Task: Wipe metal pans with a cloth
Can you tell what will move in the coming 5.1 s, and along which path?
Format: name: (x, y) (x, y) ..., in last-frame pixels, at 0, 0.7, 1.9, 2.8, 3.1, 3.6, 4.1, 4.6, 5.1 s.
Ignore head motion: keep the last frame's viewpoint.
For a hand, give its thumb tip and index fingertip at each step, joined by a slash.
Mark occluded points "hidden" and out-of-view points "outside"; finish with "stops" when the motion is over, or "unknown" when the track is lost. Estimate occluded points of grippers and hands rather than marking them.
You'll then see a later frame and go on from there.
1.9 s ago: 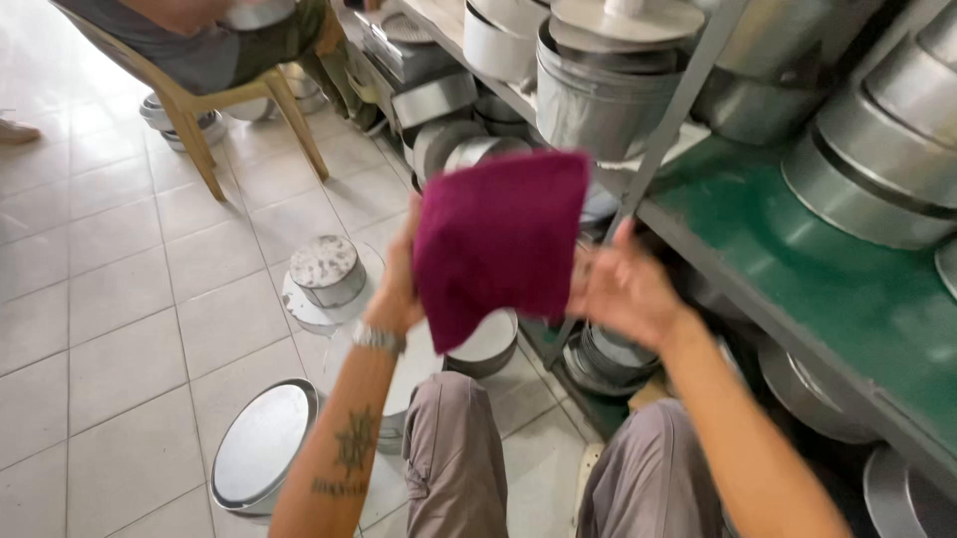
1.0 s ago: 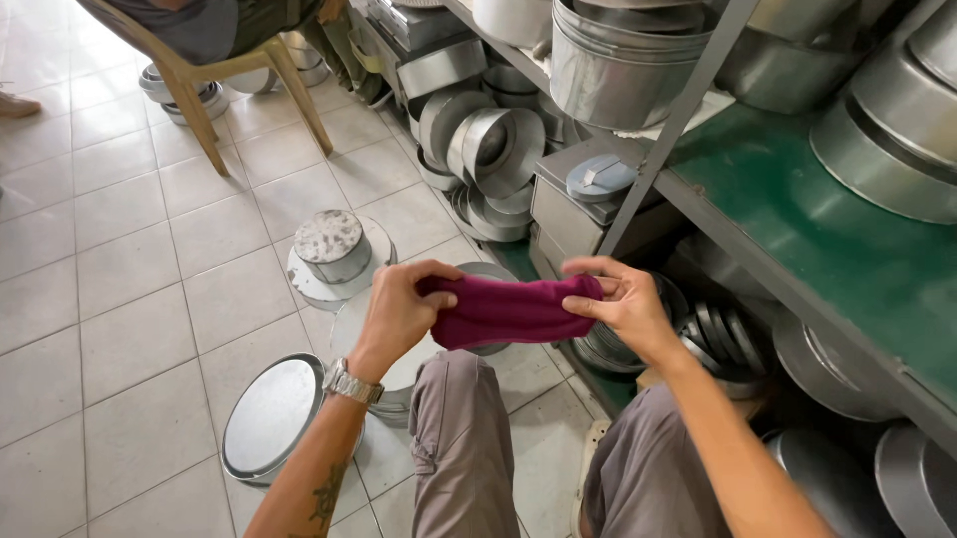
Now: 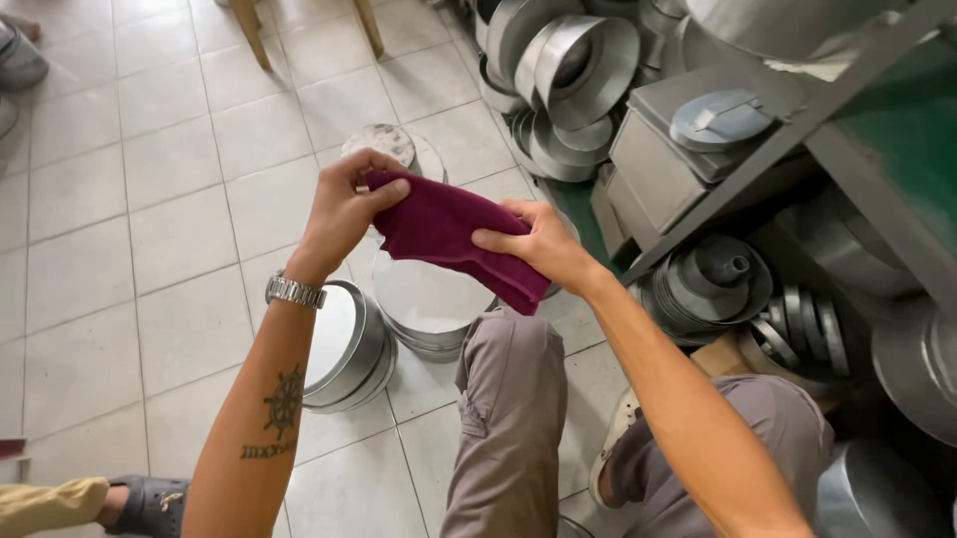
magenta cloth: (453, 236) (400, 305) (344, 320) (534, 184) (665, 234) (682, 267) (697, 257) (684, 269) (692, 259)
round metal cake pan: (326, 338) (318, 340) (305, 338) (421, 232) (551, 240) (632, 305) (658, 265) (648, 281) (646, 294)
left hand: (409, 186)/(405, 167) (318, 346)/(293, 341) (255, 346)/(251, 347) (367, 210)/(376, 205) (549, 210)/(539, 201) (639, 261)/(643, 276) (623, 269)/(620, 275) (626, 253)/(628, 284) (630, 252)/(625, 287)
right hand: (464, 242)/(473, 229) (418, 285)/(378, 280) (354, 318)/(340, 289) (550, 155)/(548, 162) (685, 212)/(675, 218) (685, 278)/(674, 241) (702, 287)/(696, 240) (689, 283)/(675, 242) (662, 298)/(645, 273)

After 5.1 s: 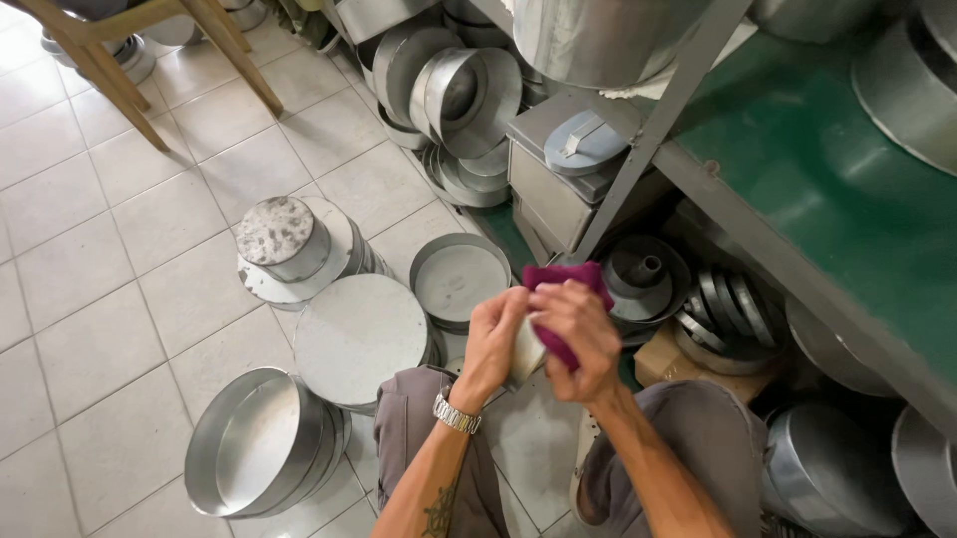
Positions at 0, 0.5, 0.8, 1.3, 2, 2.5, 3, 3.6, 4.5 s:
magenta cloth: (567, 296) (569, 316) (607, 296) (621, 294) (552, 298) (608, 314) (621, 383) (544, 366) (556, 351)
round metal cake pan: (531, 341) (547, 340) (554, 309) (522, 306) (537, 330) (546, 330) (518, 337) (570, 303) (554, 288)
left hand: (523, 289)/(528, 324) (540, 321)/(556, 320) (530, 293)/(521, 316) (503, 296)/(510, 296) (519, 298)/(527, 318) (524, 303)/(514, 327) (416, 260)/(437, 267) (533, 293)/(529, 252) (555, 319)/(511, 242)
right hand: (544, 343)/(528, 318) (567, 328)/(554, 295) (641, 278)/(626, 256) (640, 267)/(632, 273) (570, 314)/(546, 279) (620, 287)/(605, 271) (602, 299)/(587, 310) (527, 359)/(514, 313) (552, 332)/(550, 303)

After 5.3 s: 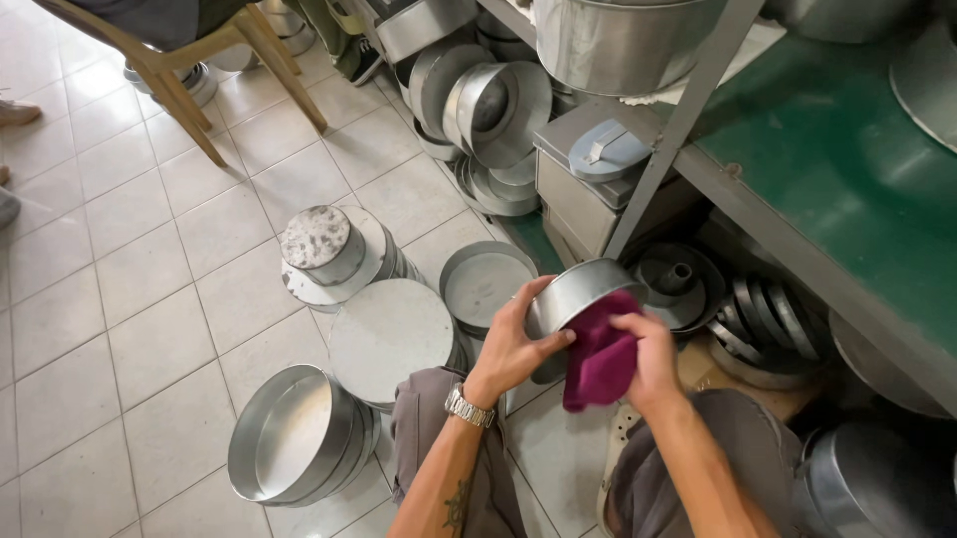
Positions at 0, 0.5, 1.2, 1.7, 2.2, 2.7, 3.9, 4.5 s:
magenta cloth: (601, 353) (630, 344) (621, 352) (607, 358) (595, 357) (605, 346) (607, 346) (595, 352)
round metal cake pan: (580, 306) (604, 301) (596, 311) (595, 308) (581, 298) (577, 302) (577, 311) (577, 293)
left hand: (575, 339)/(556, 276) (591, 357)/(572, 286) (580, 357)/(564, 291) (583, 351)/(560, 290) (569, 341)/(547, 285) (568, 355)/(547, 292) (565, 364)/(547, 304) (577, 334)/(541, 282)
right hand: (609, 322)/(616, 308) (641, 306)/(647, 296) (629, 310)/(632, 305) (613, 315)/(616, 311) (590, 318)/(595, 310) (613, 300)/(615, 298) (617, 298)/(619, 301) (604, 305)/(603, 309)

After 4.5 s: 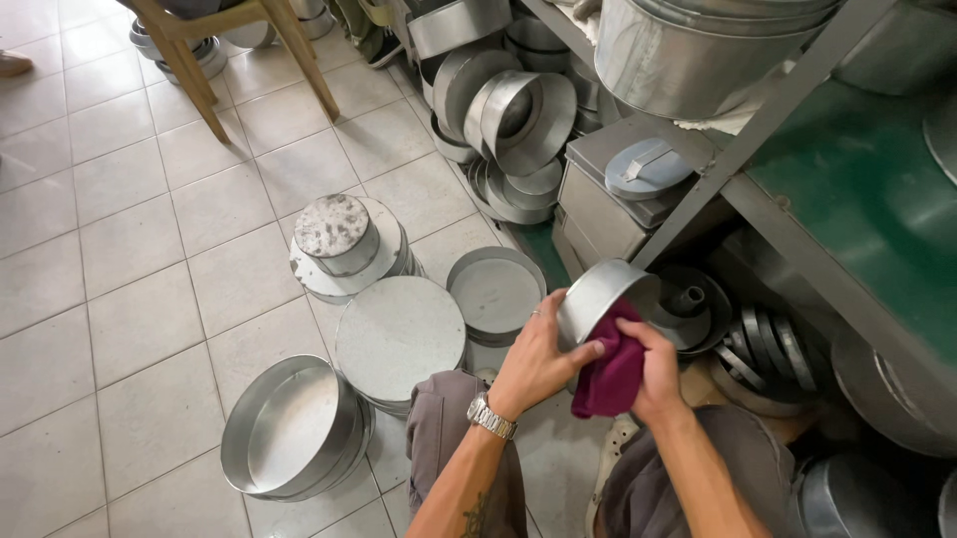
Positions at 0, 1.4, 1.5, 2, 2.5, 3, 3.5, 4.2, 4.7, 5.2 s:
magenta cloth: (610, 366) (641, 352) (645, 350) (623, 358) (612, 372) (580, 381) (670, 299) (584, 334) (570, 418) (585, 407)
round metal cake pan: (606, 306) (617, 313) (620, 320) (615, 316) (622, 308) (629, 316) (597, 337) (587, 340) (586, 317) (560, 340)
left hand: (606, 347)/(567, 292) (595, 375)/(587, 298) (599, 380)/(591, 305) (612, 365)/(586, 298) (618, 360)/(583, 288) (579, 299)/(566, 257) (570, 295)/(549, 268) (567, 328)/(561, 274) (577, 327)/(563, 277) (534, 294)/(520, 276)
right hand: (623, 321)/(621, 325) (653, 319)/(654, 315) (660, 318)/(660, 315) (636, 331)/(635, 324) (618, 340)/(621, 334) (575, 375)/(551, 351) (695, 319)/(690, 283) (596, 352)/(582, 309) (575, 385)/(548, 366) (562, 389)/(566, 387)

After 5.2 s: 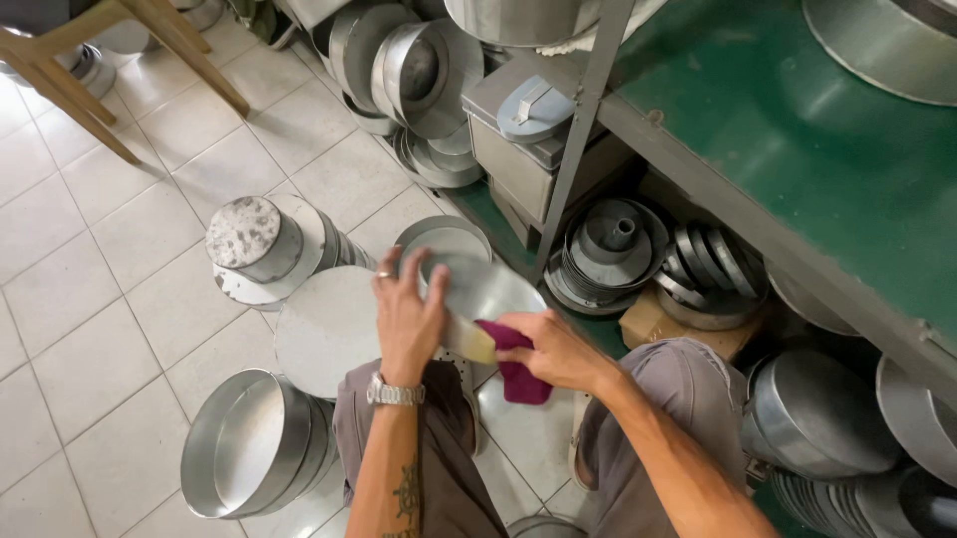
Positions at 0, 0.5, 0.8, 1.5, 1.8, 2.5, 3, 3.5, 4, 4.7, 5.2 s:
magenta cloth: (517, 366) (549, 367) (545, 334) (508, 291) (505, 292) (568, 281) (545, 288) (565, 271) (516, 269) (541, 269) (515, 295)
round metal cake pan: (481, 305) (488, 339) (496, 334) (477, 336) (481, 332) (497, 317) (492, 342) (516, 296) (500, 323) (513, 314) (487, 338)
left hand: (444, 264)/(433, 247) (456, 274)/(449, 320) (510, 321)/(488, 332) (471, 283)/(483, 296) (488, 287)/(479, 288) (479, 287)/(486, 291) (491, 284)/(506, 286) (485, 275)/(481, 297) (477, 292)/(497, 303) (491, 303)/(510, 296) (469, 277)/(497, 290)
right hand: (491, 354)/(496, 350) (514, 357)/(522, 350) (520, 298)/(533, 319) (515, 330)/(482, 288) (518, 330)/(489, 266) (553, 271)/(562, 258) (534, 311)/(488, 294) (572, 279)/(566, 241) (550, 283)/(511, 268) (555, 295)/(537, 257) (507, 329)/(465, 317)

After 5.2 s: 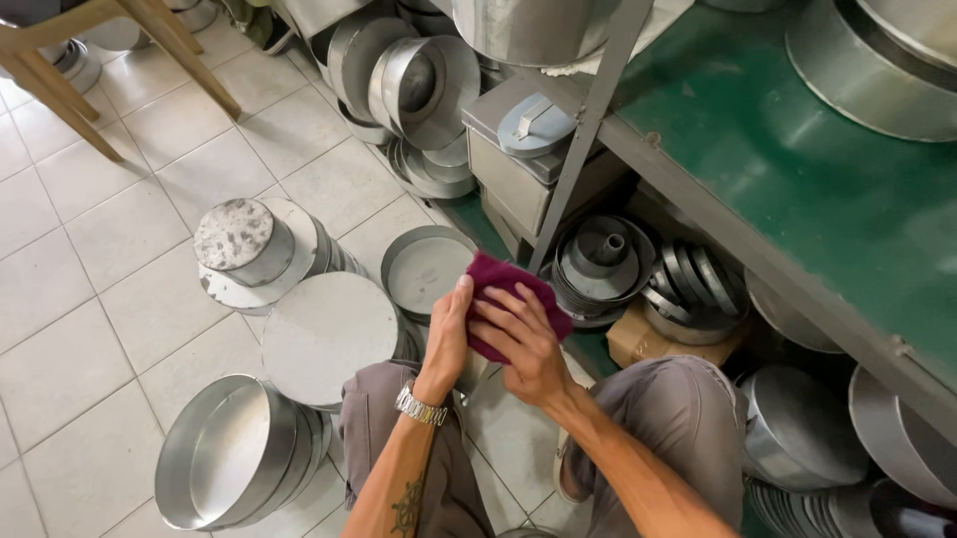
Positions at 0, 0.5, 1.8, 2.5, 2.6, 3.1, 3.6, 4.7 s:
magenta cloth: (513, 303) (528, 294) (539, 277) (522, 281) (510, 292) (494, 306) (567, 320) (540, 326)
round metal cake pan: (481, 347) (505, 335) (507, 321) (491, 335) (486, 340) (455, 261) (509, 341) (523, 275)
left hand: (466, 286)/(492, 299) (482, 320)/(497, 320) (485, 290)/(493, 310) (484, 299)/(499, 302) (485, 288)/(501, 295) (386, 271)/(411, 282) (497, 312)/(488, 339) (527, 301)/(510, 241)
right hand: (505, 337)/(463, 324) (541, 315)/(524, 283) (552, 304)/(543, 269) (534, 319)/(501, 296) (521, 328)/(485, 307) (500, 366)/(476, 317) (571, 308)/(531, 283) (525, 310)/(526, 294)

